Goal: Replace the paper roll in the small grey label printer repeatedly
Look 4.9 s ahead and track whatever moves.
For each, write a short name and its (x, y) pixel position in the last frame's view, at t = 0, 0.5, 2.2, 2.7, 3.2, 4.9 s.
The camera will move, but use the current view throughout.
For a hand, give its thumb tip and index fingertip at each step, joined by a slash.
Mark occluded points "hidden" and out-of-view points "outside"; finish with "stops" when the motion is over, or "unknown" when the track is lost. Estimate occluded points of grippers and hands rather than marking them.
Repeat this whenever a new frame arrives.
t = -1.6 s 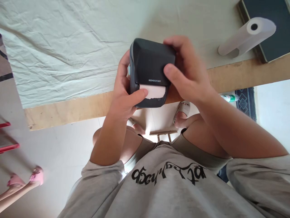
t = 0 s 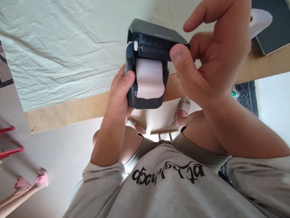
small grey label printer: (147, 71) (151, 76) (144, 72) (145, 70) (146, 71) (149, 70)
thin white paper roll with wide black core: (150, 75) (153, 82) (177, 48) stops
white paper roll with narrow core: (258, 23) (258, 23) (258, 23) (230, 34) hidden (151, 82)
left hand: (132, 65)/(142, 64) (142, 73)/(150, 74) (116, 61)/(143, 64) (125, 60)/(141, 69) (127, 63)/(142, 64) (152, 102)/(125, 44)
right hand: (176, 50)/(185, 38) (159, 74)/(158, 69) unknown

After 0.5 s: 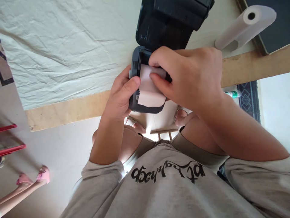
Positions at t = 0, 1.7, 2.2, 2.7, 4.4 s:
small grey label printer: (149, 76) (142, 71) (143, 69) (143, 70) (147, 69)
thin white paper roll with wide black core: (151, 82) (175, 47) stops
white paper roll with narrow core: (240, 28) (240, 28) (240, 29) hidden (146, 82)
left hand: (139, 73)/(148, 73) (113, 60)/(141, 63) (122, 59)/(138, 68) (124, 62)/(139, 63) (150, 102)/(122, 43)

